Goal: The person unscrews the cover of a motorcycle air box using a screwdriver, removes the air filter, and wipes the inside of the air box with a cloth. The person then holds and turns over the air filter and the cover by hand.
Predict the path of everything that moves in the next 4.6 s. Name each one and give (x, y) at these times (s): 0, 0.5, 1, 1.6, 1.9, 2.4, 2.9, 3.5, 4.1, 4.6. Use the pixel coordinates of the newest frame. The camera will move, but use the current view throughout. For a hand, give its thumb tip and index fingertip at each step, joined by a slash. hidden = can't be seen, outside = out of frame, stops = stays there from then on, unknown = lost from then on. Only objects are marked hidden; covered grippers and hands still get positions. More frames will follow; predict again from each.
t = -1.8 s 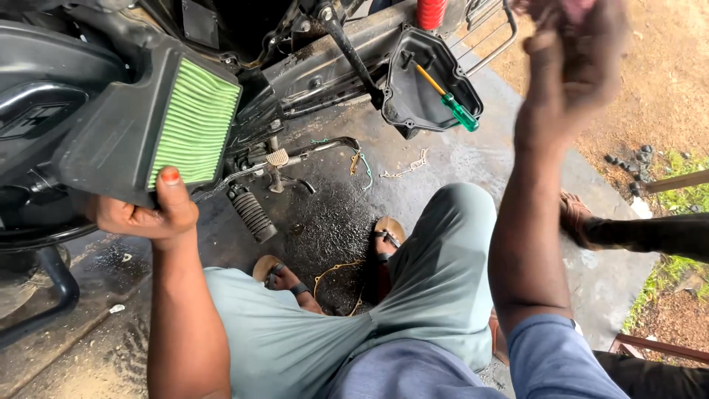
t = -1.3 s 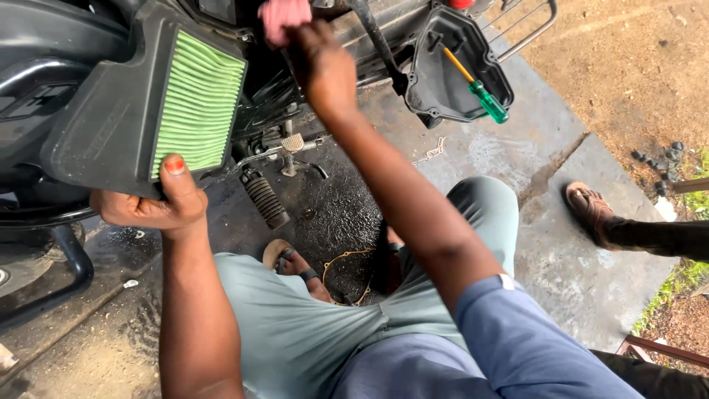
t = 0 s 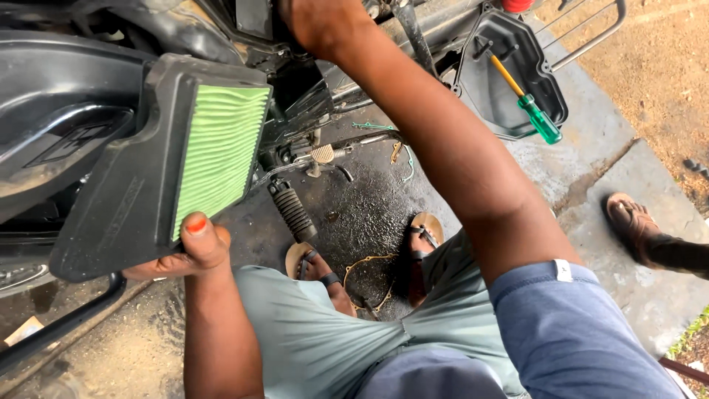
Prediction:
green pleated air filter in black frame: (177, 164) (124, 162) (131, 143) (156, 193) (148, 197) (176, 182) (177, 171) (171, 155) (255, 160) (319, 195)
pink cloth: hidden hidden hidden hidden (247, 18) hidden hidden (387, 207) (426, 144) (429, 101)
left hand: (192, 220)/(149, 175) (158, 223)/(130, 179) (158, 200)/(128, 160) (183, 244)/(121, 203) (171, 249)/(102, 202) (189, 233)/(167, 184) (189, 223)/(172, 183) (177, 202)/(163, 173) (254, 209)/(236, 175) (307, 219)/(286, 201)

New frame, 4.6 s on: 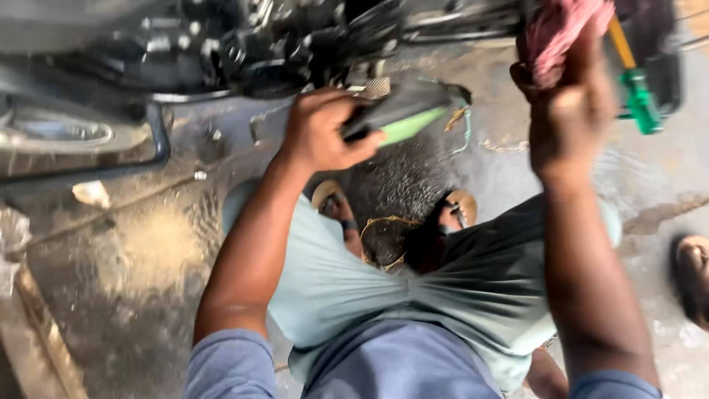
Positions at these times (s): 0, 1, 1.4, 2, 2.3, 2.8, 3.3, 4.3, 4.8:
green pleated air filter in black frame: (397, 115) (391, 104) (377, 67) (382, 61) (383, 62) (380, 53) (378, 55) (379, 54) (378, 62)
pink cloth: (563, 31) outside (472, 109) (480, 127) (483, 121) (534, 137) (652, 393) (700, 347) (643, 143)
left hand: (377, 135)/(363, 112) (375, 119)/(356, 103) (364, 88)/(341, 81) (366, 86)/(349, 67) (368, 84)/(352, 63) (366, 77)/(347, 69) (364, 75)/(347, 65) (364, 77)/(344, 69) (360, 82)/(339, 76)
right hand: (552, 90)/(579, 23) outside (467, 141)/(482, 103) (469, 132)/(492, 135) (481, 129)/(487, 105) (535, 120)/(556, 87) outside outside (611, 90)/(641, 79)

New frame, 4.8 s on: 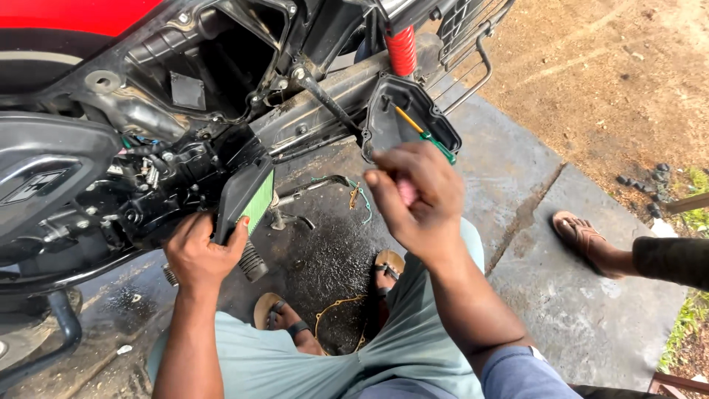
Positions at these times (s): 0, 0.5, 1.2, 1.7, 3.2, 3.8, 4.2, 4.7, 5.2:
green pleated air filter in black frame: (247, 199) (241, 198) (231, 194) (226, 194) (226, 200) (233, 196) (233, 198) (227, 198) (168, 203)
pink cloth: (405, 192) (482, 245) (318, 70) (281, 1) (378, 129) (368, 171) (336, 230) (338, 215) (251, 101)
left hand: (239, 219)/(220, 222) (235, 216)/(216, 217) (226, 214)/(207, 215) (221, 213)/(202, 211) (221, 217)/(203, 219) (227, 213)/(209, 218) (229, 220)/(212, 223) (219, 221)/(199, 217) (167, 232)/(146, 216)
right hand: (374, 173)/(383, 163) (548, 216)/(505, 211) (324, 81)/(329, 43) (291, 48)/(290, 30) (354, 186)/(380, 142) (373, 180)/(372, 174) (332, 229)/(320, 209) (336, 197)/(334, 189) (267, 118)/(272, 91)

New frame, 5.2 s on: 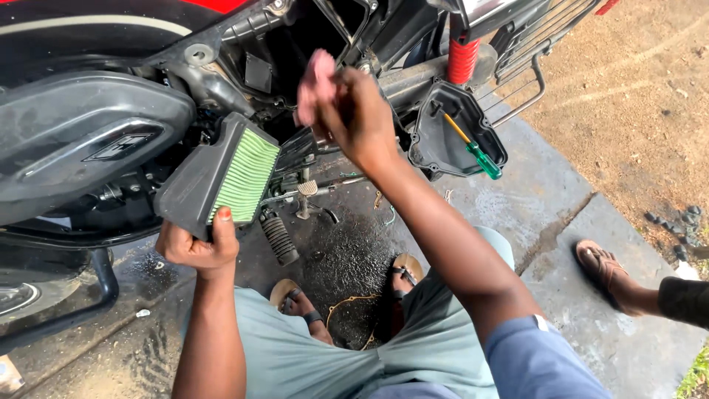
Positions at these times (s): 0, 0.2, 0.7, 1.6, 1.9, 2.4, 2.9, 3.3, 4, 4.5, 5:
green pleated air filter in black frame: (225, 177) (236, 175) (252, 176) (229, 182) (224, 173) (229, 173) (225, 175) (203, 173) (243, 177) (239, 168) (218, 171)
pink cloth: (316, 86) (293, 49) (273, 36) (267, 56) (267, 73) (294, 65) (324, 57) (348, 50) (333, 32) (321, 17) (303, 31)
left hand: (221, 206)/(202, 187) (234, 203)/(212, 182) (248, 204)/(230, 185) (225, 214)/(204, 192) (223, 211)/(200, 189) (229, 208)/(204, 190) (226, 206)/(204, 187) (207, 212)/(191, 193) (239, 205)/(221, 180) (233, 195)/(217, 176) (216, 206)/(208, 193)
right hand: (328, 105)/(340, 79) (293, 76)/(280, 50) (281, 73)/(273, 49) (262, 99)/(252, 70) (288, 110)/(273, 94) (304, 65)/(309, 63) (294, 80)/(301, 71) (380, 92)/(372, 81) (350, 45)/(348, 13) (331, 47)/(321, 23) (314, 70)/(311, 27)

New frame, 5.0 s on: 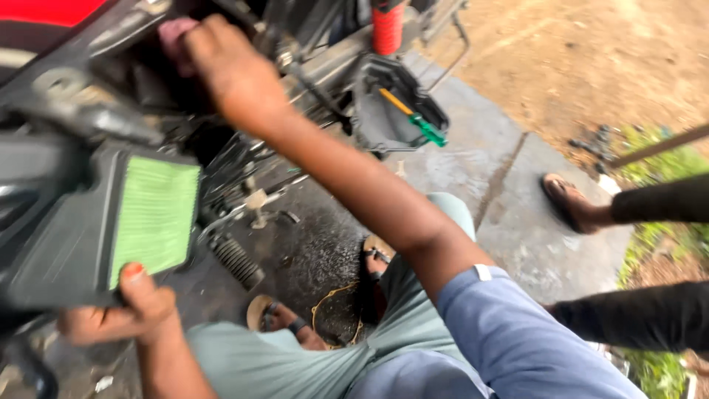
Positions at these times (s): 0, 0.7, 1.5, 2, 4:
green pleated air filter in black frame: (116, 222) (143, 211) (128, 215) (132, 209) (134, 205)
pink cloth: (179, 42) (164, 31) (199, 48) (132, 84) hidden
left hand: (122, 262)/(114, 248) (148, 249)/(118, 225) (130, 249)/(100, 230) (141, 246)/(112, 230) (143, 245)/(117, 230)
right hand: (207, 82)/(187, 36) (187, 54)/(171, 35) (211, 83)/(204, 43) (170, 84)/(161, 68) unknown

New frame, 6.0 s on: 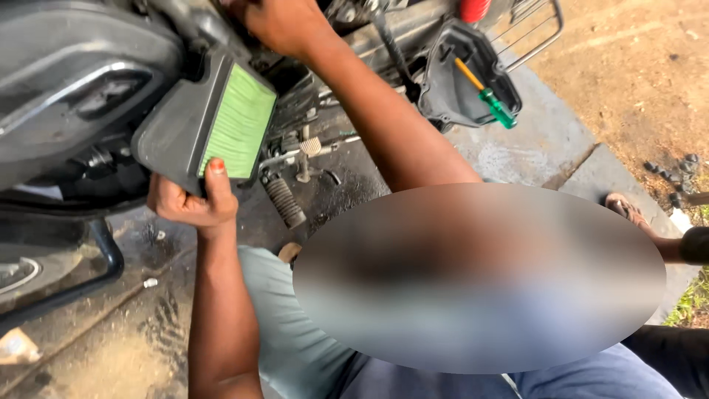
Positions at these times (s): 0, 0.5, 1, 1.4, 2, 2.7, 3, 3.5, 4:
green pleated air filter in black frame: (213, 124) (222, 120) (227, 132) (212, 119) (206, 116) (249, 110) (310, 135) (284, 125) (347, 38)
pink cloth: hidden outside outside outside outside (395, 159) (454, 233) (458, 343) (510, 323)
left hand: (213, 160)/(193, 141) (219, 157)/(210, 144) (229, 163)/(217, 150) (210, 148)/(194, 135) (207, 148)/(186, 127) (218, 137)/(220, 125) (261, 144)/(261, 134) (260, 141)/(260, 128) (306, 63)/(300, 86)

